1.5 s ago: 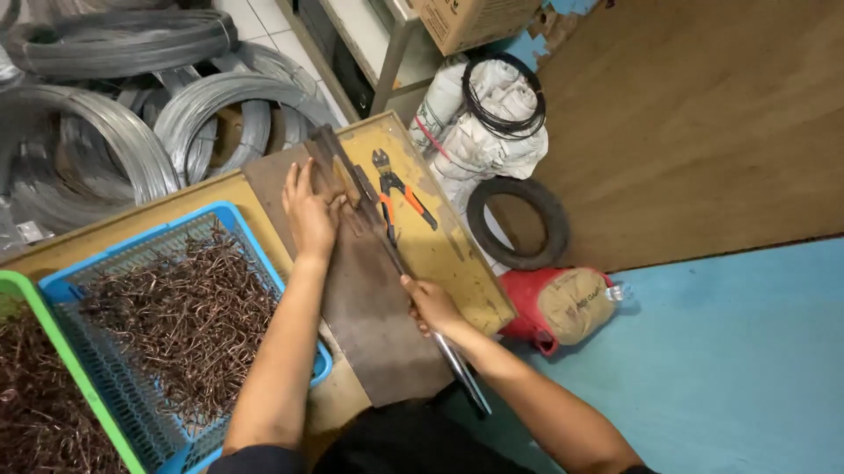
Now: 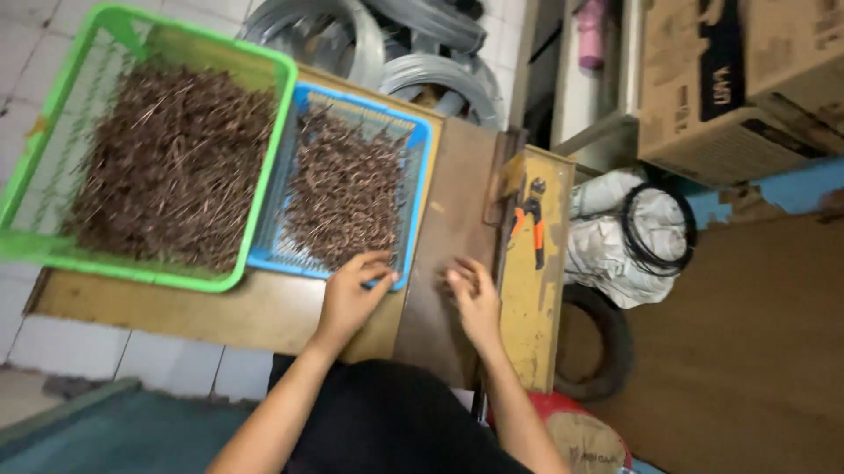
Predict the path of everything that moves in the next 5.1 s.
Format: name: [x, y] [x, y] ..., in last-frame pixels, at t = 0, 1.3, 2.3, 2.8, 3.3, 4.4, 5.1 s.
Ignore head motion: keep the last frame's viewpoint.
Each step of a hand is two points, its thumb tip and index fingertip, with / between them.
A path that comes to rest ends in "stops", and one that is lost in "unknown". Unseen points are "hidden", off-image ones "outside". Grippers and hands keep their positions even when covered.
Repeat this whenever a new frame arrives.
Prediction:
metal press lever with chrome handle: [498, 263] [498, 263] [498, 263] [498, 275] [547, 259] [517, 265] [525, 262]
small copper wire loop: hidden [222, 185] [371, 213] [479, 203] [485, 188] [505, 191] [503, 188]
left hand: [396, 278]/[395, 272] [204, 206]/[204, 198] [345, 215]/[349, 210] [461, 205]/[463, 204] [471, 187]/[473, 189] [499, 187]/[499, 183] [498, 187]/[496, 186]
right hand: [451, 275]/[460, 259] [214, 159]/[219, 154] [397, 215]/[399, 211] [485, 294]/[488, 299] [539, 264]/[534, 269] [505, 281]/[501, 287] [519, 280]/[512, 288]

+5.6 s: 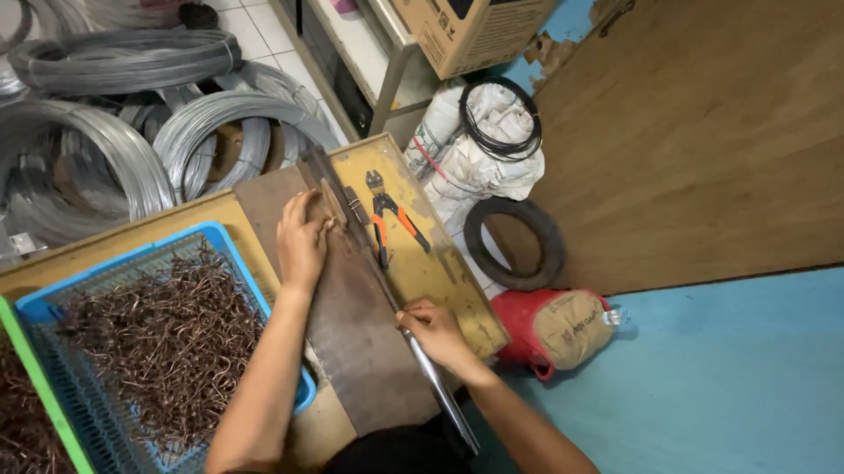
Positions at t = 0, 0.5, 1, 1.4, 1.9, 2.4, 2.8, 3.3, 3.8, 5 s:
metal press lever with chrome handle: [392, 296] [388, 289] [369, 284] [382, 282] [379, 280] [387, 288] [393, 291] [395, 288] [392, 303] [312, 353]
small copper wire loop: [335, 221] [338, 224] hidden hidden hidden hidden [340, 224] [351, 254] [309, 348] hidden
left hand: [333, 225]/[330, 225] [335, 221]/[331, 221] [337, 219]/[332, 212] [337, 215]/[332, 205] [335, 216]/[338, 200] [337, 215]/[333, 210] [343, 227]/[339, 224] [341, 262]/[337, 258] [307, 355]/[300, 352] outside
right hand: [397, 315]/[398, 322] [399, 290]/[385, 340] [379, 294]/[387, 339] [398, 301]/[406, 334] [398, 298]/[410, 334] [395, 300]/[399, 328] [398, 304]/[410, 308] [401, 296]/[416, 302] [402, 318]/[413, 310] outside

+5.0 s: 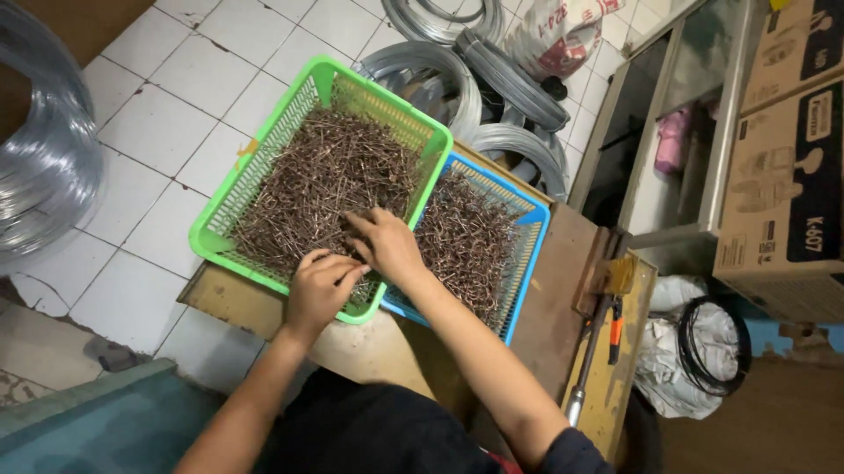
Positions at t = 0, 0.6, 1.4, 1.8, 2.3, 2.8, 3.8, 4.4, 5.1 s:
metal press lever with chrome handle: [591, 336] [591, 336] [604, 365] [599, 361] [630, 368] [674, 364] [625, 365] [620, 352] [612, 345]
small copper wire loop: hidden [391, 232] [559, 293] [589, 282] [586, 276] [588, 279] [598, 285] hidden hidden
left hand: [367, 270]/[364, 270] [369, 254]/[357, 224] [539, 288]/[543, 285] [573, 279]/[572, 277] [570, 271]/[571, 270] [577, 275]/[577, 275] [595, 279]/[595, 276] [600, 281]/[603, 277] [606, 278]/[607, 279]
right hand: [355, 243]/[349, 218] [410, 211]/[412, 208] [573, 360]/[598, 359] [566, 377]/[569, 384] [590, 375]/[602, 376] [628, 380]/[623, 387] [599, 379]/[565, 384] [597, 363]/[565, 396] [592, 363]/[576, 395]

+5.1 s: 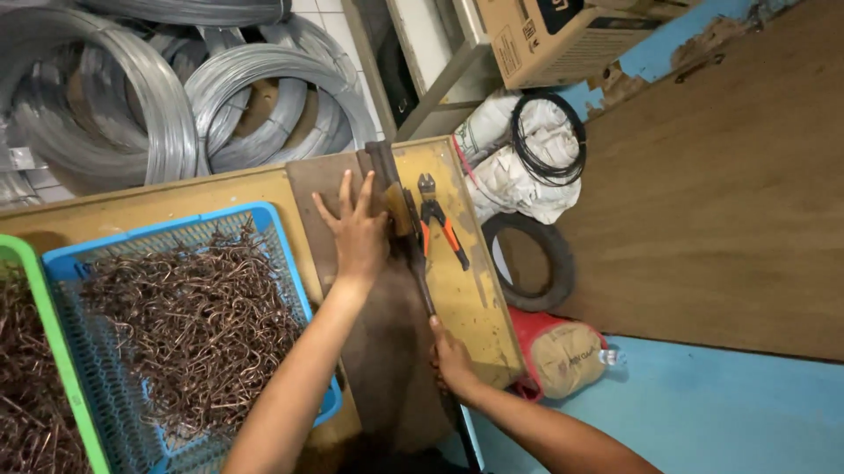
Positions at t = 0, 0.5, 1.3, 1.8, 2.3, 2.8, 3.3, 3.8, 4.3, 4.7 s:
metal press lever with chrome handle: [430, 305] [430, 307] [459, 325] [454, 324] [431, 317] [413, 316] stops
small copper wire loop: hidden hidden [392, 231] [384, 284] [347, 344] [246, 380] hidden hidden hidden hidden
left hand: [392, 218]/[393, 218] [393, 219]/[389, 207] [391, 231]/[390, 225] [375, 295]/[369, 289] [352, 346]/[348, 340] [236, 399]/[229, 394] [199, 416]/[192, 411] outside outside outside
right hand: [435, 315]/[441, 358] [432, 321]/[428, 367] [454, 329]/[456, 355] [443, 346]/[453, 362] [425, 347]/[437, 361] [256, 379]/[258, 361] [238, 349]/[254, 343] outside outside [6, 457]/[48, 422]

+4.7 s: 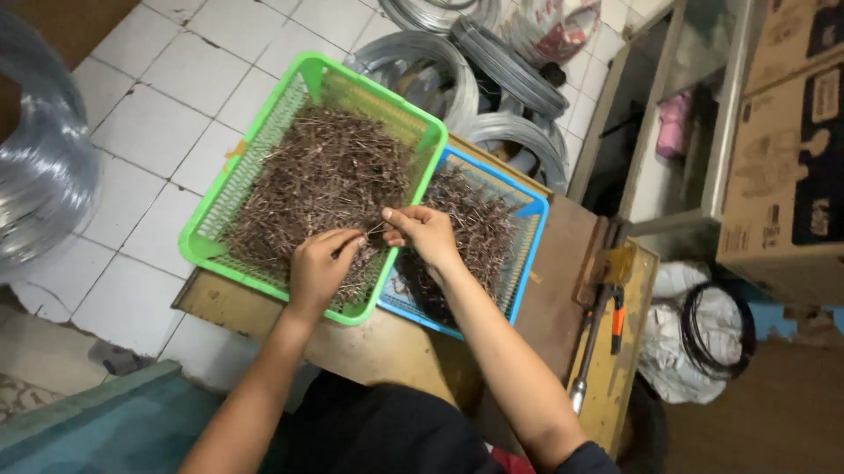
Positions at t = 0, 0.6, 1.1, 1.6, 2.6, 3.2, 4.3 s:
metal press lever with chrome handle: [592, 332] [592, 332] [589, 357] [641, 364] [643, 363] [633, 361] [602, 358]
small copper wire loop: [376, 229] [534, 261] [584, 272] [587, 269] [591, 269] [601, 277] [602, 273]
left hand: [363, 240]/[362, 232] [524, 262]/[524, 258] [569, 271]/[568, 267] [575, 265]/[574, 261] [583, 267]/[582, 267] [594, 273]/[594, 270] [601, 272]/[600, 270]
right hand: [386, 213]/[391, 216] [587, 318]/[594, 316] [570, 367]/[574, 381] [622, 367]/[628, 384] [625, 367]/[630, 384] [615, 368]/[622, 387] [594, 363]/[582, 375]

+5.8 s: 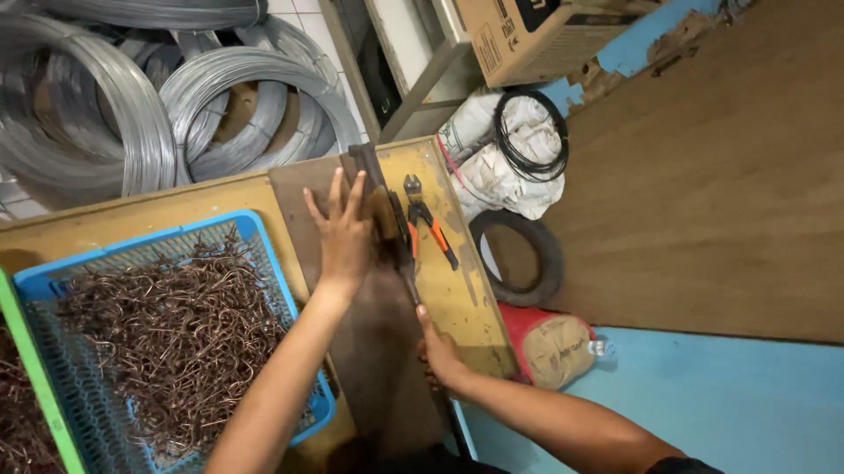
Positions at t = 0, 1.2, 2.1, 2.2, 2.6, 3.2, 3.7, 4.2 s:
metal press lever with chrome handle: [417, 298] [416, 299] [418, 302] [418, 305] [419, 318] [445, 317] stops
small copper wire loop: hidden hidden hidden hidden hidden [374, 230] [381, 236] [390, 244]
left hand: [372, 229]/[378, 230] [374, 223]/[372, 215] [378, 225]/[374, 221] [376, 221]/[379, 205] [376, 229]/[373, 225] [376, 230]/[374, 228] [377, 238]/[376, 232] [384, 250]/[380, 246]
right hand: [424, 307]/[423, 355] [418, 308]/[415, 352] [419, 308]/[419, 353] [421, 308]/[426, 353] [413, 337]/[431, 331] [435, 329]/[455, 326] stops

